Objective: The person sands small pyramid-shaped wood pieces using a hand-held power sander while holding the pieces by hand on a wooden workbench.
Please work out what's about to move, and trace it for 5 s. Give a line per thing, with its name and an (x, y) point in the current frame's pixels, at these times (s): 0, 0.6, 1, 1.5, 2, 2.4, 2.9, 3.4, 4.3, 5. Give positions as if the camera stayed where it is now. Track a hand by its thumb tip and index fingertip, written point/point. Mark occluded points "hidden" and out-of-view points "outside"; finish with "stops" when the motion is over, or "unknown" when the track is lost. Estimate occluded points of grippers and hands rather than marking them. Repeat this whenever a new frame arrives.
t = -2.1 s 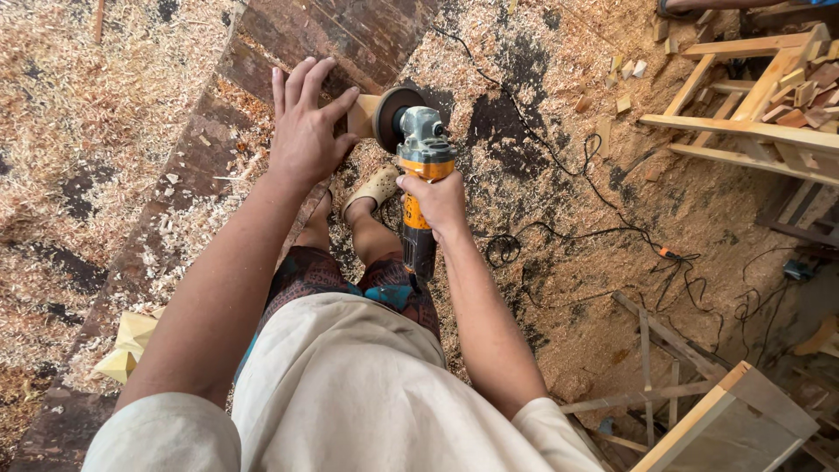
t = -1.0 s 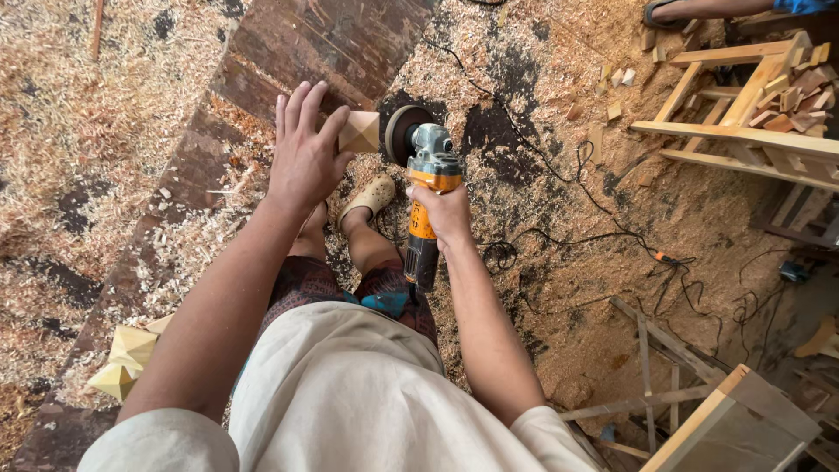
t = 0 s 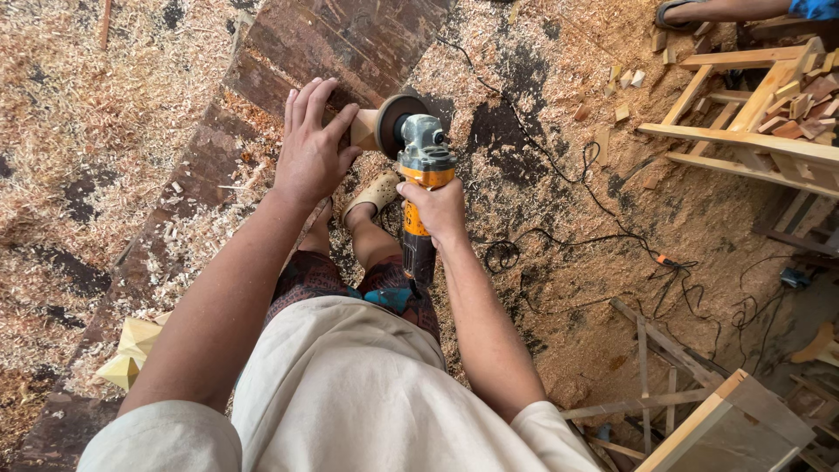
orange angle grinder with sanding disc: (422, 181) (444, 192) (443, 189) (444, 187) (429, 185) (422, 183) (429, 179) (422, 178) (444, 188) (434, 226)
small wooden pyramid: (366, 128) (366, 131) (357, 118) (362, 116) (369, 121) (364, 120) (367, 125) (361, 122) (52, 281) (116, 390)
left hand: (358, 155)/(354, 110) (344, 146)/(348, 105) (368, 145)/(325, 109) (364, 150)/(334, 103) (354, 151)/(354, 102) (357, 151)/(352, 105) (356, 153)/(352, 107) (354, 151)/(349, 105) (104, 286)/(54, 296) (145, 382)/(82, 410)
right hand: (402, 189)/(409, 178) (425, 191)/(431, 179) (426, 191)/(432, 179) (426, 190)/(433, 178) (412, 193)/(415, 181) (401, 189)/(405, 178) (407, 184)/(411, 172) (403, 186)/(409, 175) (431, 189)/(436, 173) (417, 224)/(426, 206)

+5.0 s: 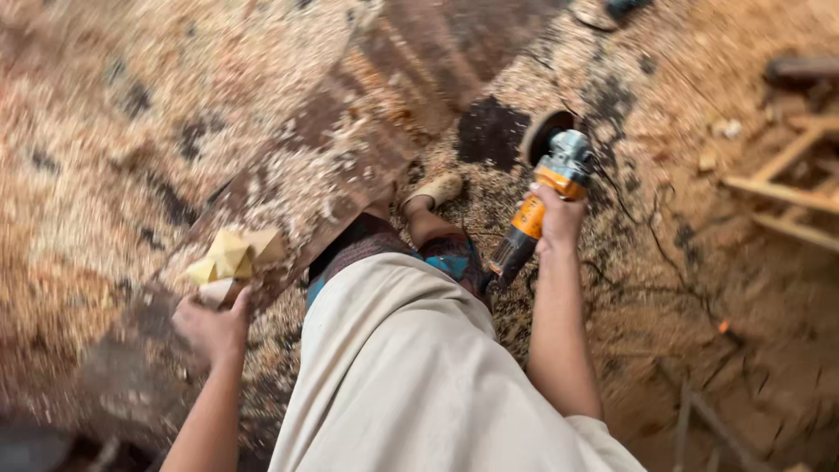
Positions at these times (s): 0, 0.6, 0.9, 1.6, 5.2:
orange angle grinder with sanding disc: (547, 195) (597, 287) (600, 268) (621, 238) (597, 197)
left hand: (243, 292)/(189, 300) (472, 184)/(475, 160) (545, 260)/(526, 254) (595, 206)/(567, 210) unknown
right hand: (532, 189)/(541, 176) (599, 273)/(604, 271) (610, 258)/(607, 258) (632, 234)/(620, 232) (601, 191)/(589, 191)

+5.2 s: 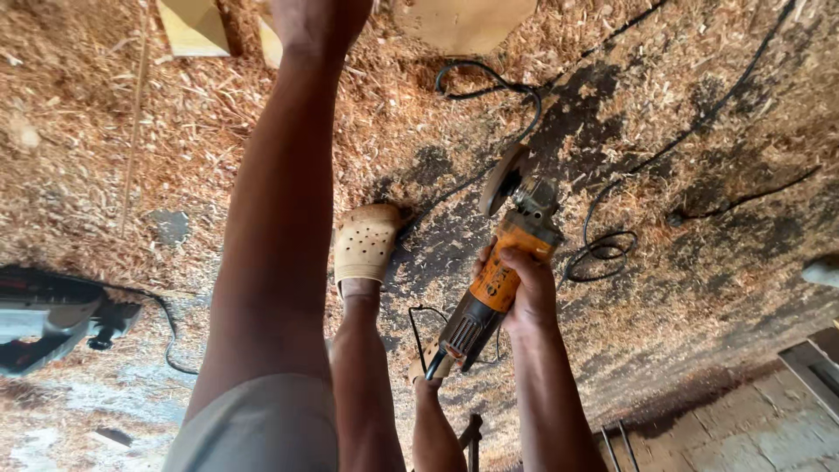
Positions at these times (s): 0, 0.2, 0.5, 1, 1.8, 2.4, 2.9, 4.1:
orange angle grinder with sanding disc: (509, 260) (523, 267) (533, 266) (533, 261) (524, 253) (531, 260) (529, 271) (524, 265)
stack of wooden pyramids: (193, 26) (247, 9) (266, 16) (244, 0) (358, 35) (325, 50) (355, 59) (390, 110)
right hand: (498, 255)/(496, 240) (511, 264)/(507, 249) (521, 258)/(518, 242) (522, 258)/(518, 243) (513, 248)/(509, 236) (521, 256)/(518, 243) (518, 265)/(516, 251) (509, 261)/(509, 240)

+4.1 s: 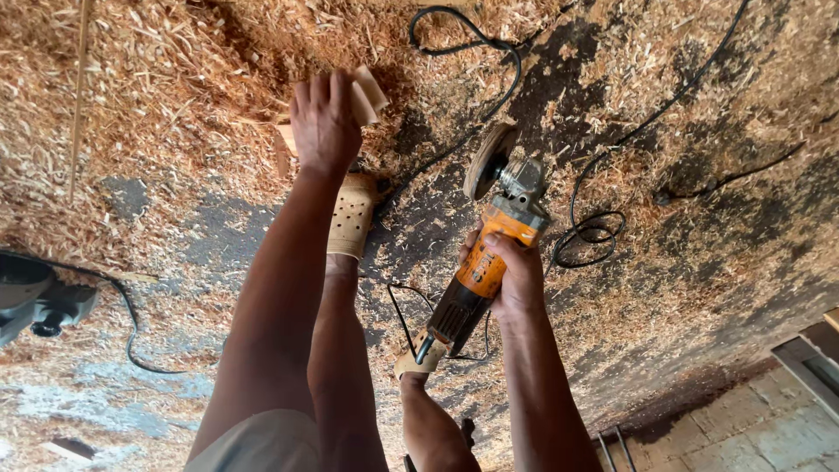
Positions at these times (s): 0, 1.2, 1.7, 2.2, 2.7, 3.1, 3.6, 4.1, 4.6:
orange angle grinder with sanding disc: (498, 245) (497, 263) (537, 255) outside outside outside outside outside outside
stack of wooden pyramids: (363, 97) (350, 125) (242, 233) outside outside outside outside outside outside
left hand: (343, 111)/(341, 80) (346, 131)/(328, 96) (268, 233)/(204, 219) outside outside outside outside outside outside
right hand: (483, 241)/(482, 223) (484, 256)/(484, 231) (515, 261)/(513, 210) outside outside outside outside outside outside

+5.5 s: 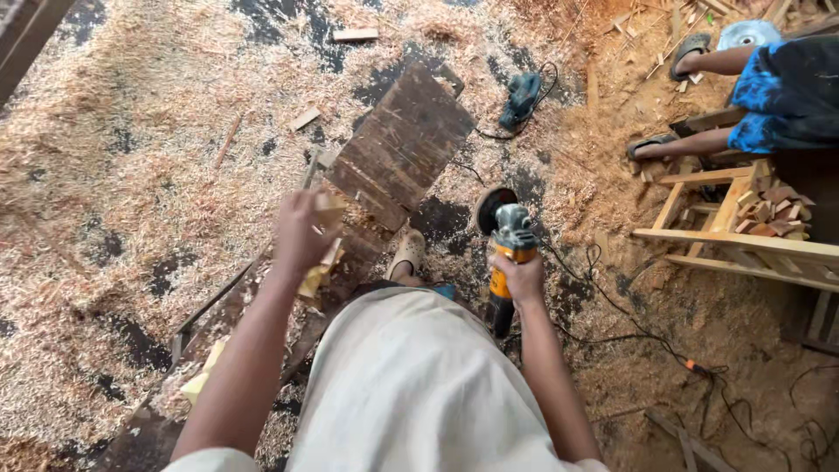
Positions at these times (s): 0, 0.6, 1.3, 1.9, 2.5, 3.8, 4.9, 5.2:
orange angle grinder with sanding disc: (509, 257) (513, 213) (500, 226) (476, 217) (464, 216) (455, 218) (468, 227) (467, 221)
small wooden pyramid: (328, 210) (402, 197) (402, 197) (419, 161) (441, 145) (442, 147) (443, 151) (444, 155)
left hand: (340, 223)/(326, 190) (462, 265)/(457, 236) (443, 276)/(435, 248) (400, 187)/(404, 154) (423, 169)/(430, 143) (423, 168)/(433, 146) (423, 178)/(432, 150) (422, 179)/(435, 156)
right hand: (493, 258)/(497, 244) (514, 207)/(505, 204) (498, 220)/(492, 215) (475, 210)/(465, 209) (470, 205)/(450, 208) (460, 207)/(441, 213) (473, 214)/(454, 216) (470, 207)/(451, 211)

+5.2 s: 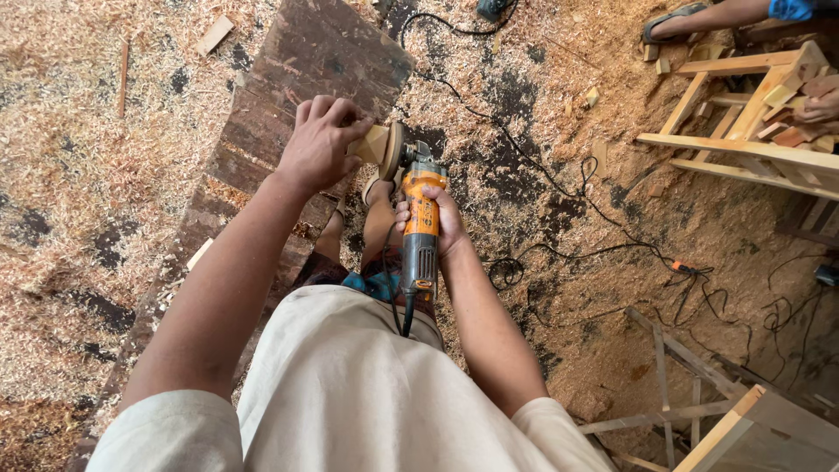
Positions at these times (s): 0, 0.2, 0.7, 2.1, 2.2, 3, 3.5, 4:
orange angle grinder with sanding disc: (422, 205) (420, 204) (421, 203) (423, 207) (421, 206) (420, 206) (416, 212) (444, 219)
right hand: (423, 190)/(403, 190) (420, 191)/(401, 192) (420, 189)/(400, 192) (424, 195)/(404, 193) (422, 194)/(403, 192) (419, 193)/(399, 192) (418, 200)/(399, 202) (446, 204)/(424, 203)

